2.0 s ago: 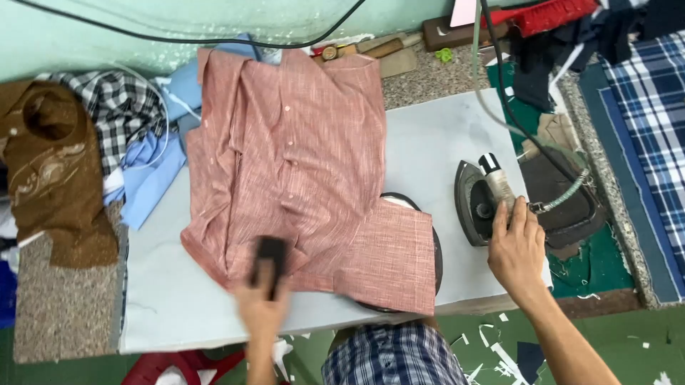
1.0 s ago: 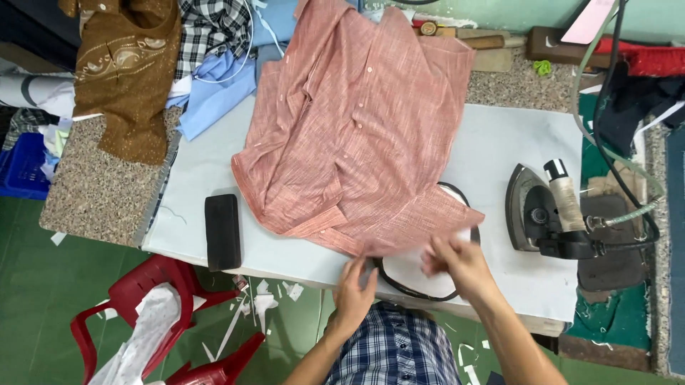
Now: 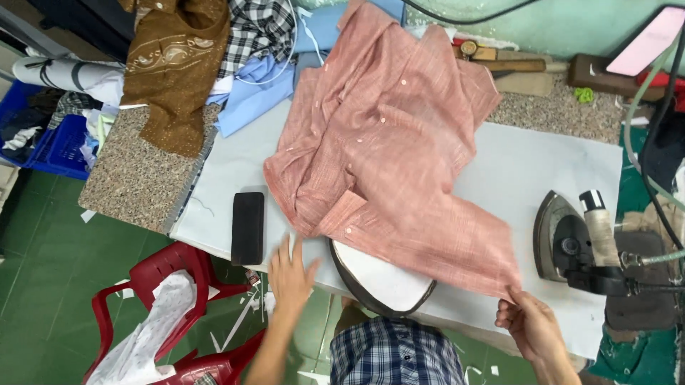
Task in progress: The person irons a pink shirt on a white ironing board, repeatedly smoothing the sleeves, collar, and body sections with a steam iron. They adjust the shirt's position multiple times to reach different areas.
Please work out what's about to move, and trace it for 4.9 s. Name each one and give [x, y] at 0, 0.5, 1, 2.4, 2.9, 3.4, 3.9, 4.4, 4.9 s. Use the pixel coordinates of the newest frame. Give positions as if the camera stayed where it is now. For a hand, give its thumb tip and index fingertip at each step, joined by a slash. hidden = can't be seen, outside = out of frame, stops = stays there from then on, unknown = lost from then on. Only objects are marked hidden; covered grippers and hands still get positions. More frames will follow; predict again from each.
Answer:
pink shirt: [380, 155] [386, 142] [383, 160] [385, 158] [400, 150] [386, 161] [373, 157] stops
steam iron: [578, 244] [578, 244] [578, 244] [578, 244] [578, 244] [573, 245] [434, 271] [361, 271] [399, 272]
left hand: [319, 259]/[299, 236] [263, 181]/[271, 174] [320, 247]/[324, 211] [376, 268]/[384, 242] [398, 269]/[397, 230] [469, 311]/[451, 269] [307, 249]/[301, 222] [257, 223]/[257, 216] [351, 281]/[334, 260]
right hand: [511, 289]/[504, 294] [546, 269]/[538, 288] [476, 297]/[471, 307] [371, 297]/[386, 270] [499, 292]/[511, 279] [581, 220]/[580, 222] [422, 276]/[427, 242] [342, 273]/[358, 258] [377, 267]/[401, 258]

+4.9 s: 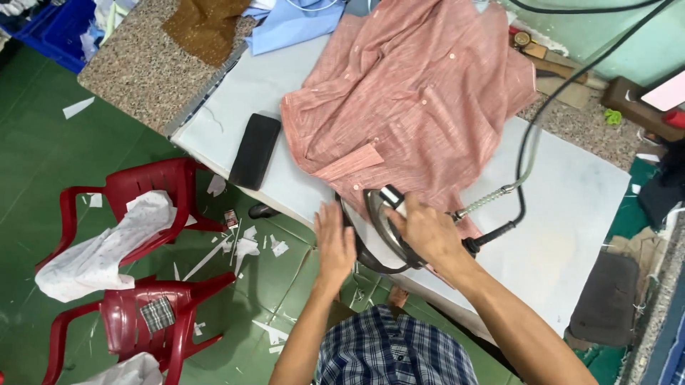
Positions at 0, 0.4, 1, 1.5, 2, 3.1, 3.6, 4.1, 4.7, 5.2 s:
pink shirt: [412, 107] [412, 107] [412, 107] [412, 107] [414, 114] [397, 113] [390, 113] [395, 114] [390, 113] [397, 109]
steam iron: [405, 227] [418, 209] [424, 203] [443, 234] [551, 267] [555, 262] [555, 262] [555, 262] [555, 262] [545, 258]
left hand: [351, 228]/[339, 203] [387, 229]/[360, 195] [382, 231]/[343, 199] [381, 229]/[343, 196] [453, 246]/[444, 205] [267, 136]/[277, 132] [342, 221]/[365, 187] [374, 220]/[396, 198] [374, 231]/[395, 202] [421, 259]/[425, 218]
right hand: [385, 216]/[408, 216] [403, 193]/[424, 194] [411, 186]/[429, 190] [440, 207]/[458, 211] [571, 237]/[581, 257] [434, 270]/[445, 287] [424, 259]/[442, 267] [406, 244]/[421, 235] [424, 264]/[454, 265] [559, 255]/[582, 260]

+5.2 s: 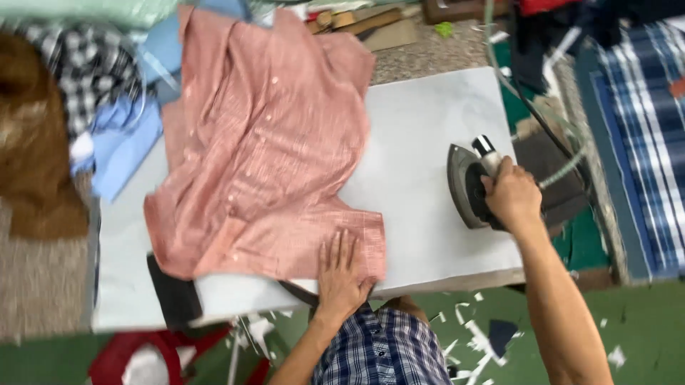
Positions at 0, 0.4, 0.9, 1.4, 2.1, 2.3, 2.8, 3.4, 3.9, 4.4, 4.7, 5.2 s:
pink shirt: [273, 155] [273, 153] [273, 153] [273, 153] [273, 153] [273, 153] [273, 153] [268, 159] [271, 160] [246, 153] [95, 249] [258, 231]
steam iron: [478, 187] [454, 227] [322, 280] [322, 277] [361, 275] [397, 281] [501, 268] [449, 194] stops
black rectangular pressing block: [174, 292] [174, 292] [174, 292] [162, 294] [264, 260] [298, 259] [430, 185] [451, 142] stops
left hand: [378, 278]/[358, 236] [357, 300]/[333, 269] [196, 308]/[165, 303] [190, 298]/[153, 305] [283, 276]/[265, 249] [302, 276]/[323, 244] [445, 202]/[453, 177] [258, 251]/[251, 236] [236, 272]/[204, 244] [56, 261]/[56, 259] [13, 190]/[27, 178] [300, 141]/[302, 138]
right hand: [486, 180]/[505, 171] [444, 220]/[457, 201] [298, 288]/[311, 263] [306, 279]/[316, 253] [346, 290]/[360, 274] [383, 293]/[401, 281] [491, 264]/[505, 246] [442, 180]/[464, 160] [383, 268]/[382, 279] [382, 262]/[381, 248] outside/[209, 384] [357, 306]/[352, 311]

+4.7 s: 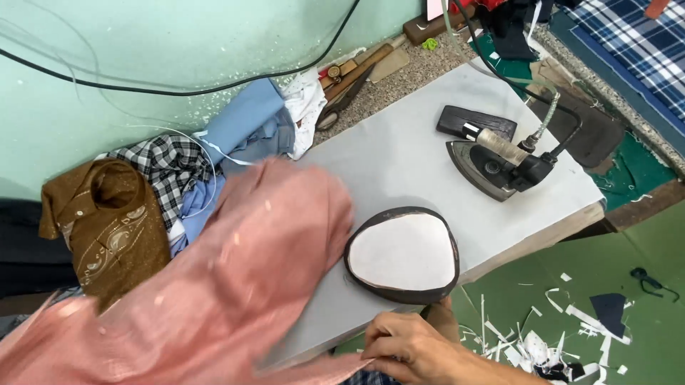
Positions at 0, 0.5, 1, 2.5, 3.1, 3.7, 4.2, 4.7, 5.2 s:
pink shirt: [225, 289] [334, 258] [336, 262] [327, 234] [321, 235] stops
steam iron: [495, 164] [495, 164] [495, 164] [495, 164] [495, 164] [493, 159] [488, 169] [374, 258] [383, 239]
left hand: [194, 223]/[191, 221] [350, 163]/[351, 161] [385, 208]/[381, 209] [309, 248]/[318, 254] [395, 258]/[367, 242] [388, 265]/[363, 248] [404, 292]/[374, 290] [422, 281]/[387, 287] [414, 254]/[377, 276]
right hand: [362, 364]/[361, 358] [450, 294]/[448, 301] [452, 294]/[449, 303] [412, 312]/[388, 281] [390, 246]/[375, 226] [512, 190]/[518, 153] [474, 164]/[472, 142] [356, 273]/[353, 248] [362, 259]/[366, 231]

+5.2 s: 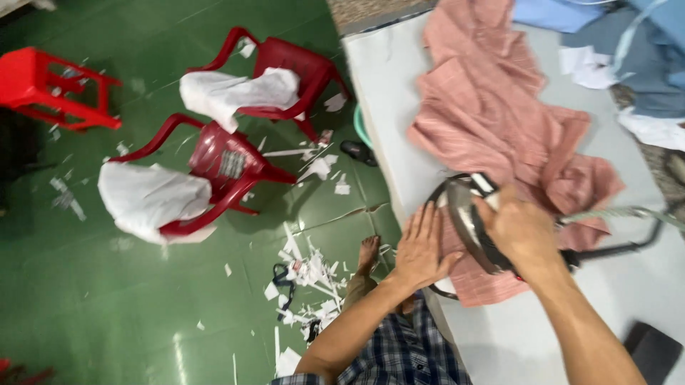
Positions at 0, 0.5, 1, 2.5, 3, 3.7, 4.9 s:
pink shirt: [503, 134] [503, 134] [503, 134] [503, 134] [503, 153] [489, 157] [493, 156]
steam iron: [487, 225] [499, 233] [501, 254] [563, 372] [551, 374] [551, 374] [540, 359]
left hand: [464, 256]/[440, 210] [466, 257]/[441, 212] [454, 253]/[438, 211] [415, 187]/[427, 177] [477, 147]/[481, 135] [438, 201]/[435, 203] [564, 290]/[606, 283]
right hand: [471, 197]/[502, 206] [489, 204]/[517, 209] [491, 232]/[510, 239] outside [467, 298]/[479, 304] [461, 292]/[449, 292] [556, 352]/[564, 367]

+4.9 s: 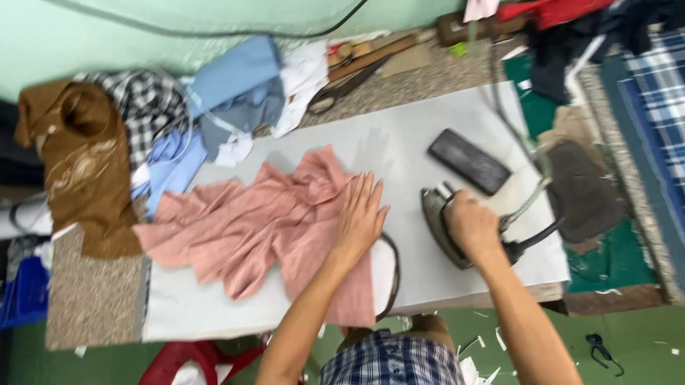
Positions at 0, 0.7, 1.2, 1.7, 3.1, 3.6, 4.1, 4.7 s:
steam iron: [455, 225] [502, 259] [395, 250] [341, 257] [358, 331] [409, 312] [511, 255] [474, 190]
black rectangular pressing block: [470, 161] [414, 166] [333, 314] [330, 319] outside [325, 349] [434, 193] [463, 145]
left hand: [388, 207]/[381, 181] [418, 187]/[418, 154] [356, 320]/[344, 294] [361, 327]/[342, 300] outside [336, 340]/[313, 322] [451, 203]/[438, 181] [344, 204]/[321, 180]
right hand: [452, 208]/[464, 205] [494, 248]/[504, 242] [383, 245]/[392, 222] [330, 251]/[347, 231] [347, 329]/[355, 305] [411, 329]/[410, 302] [497, 255]/[507, 237] [461, 174]/[480, 157]

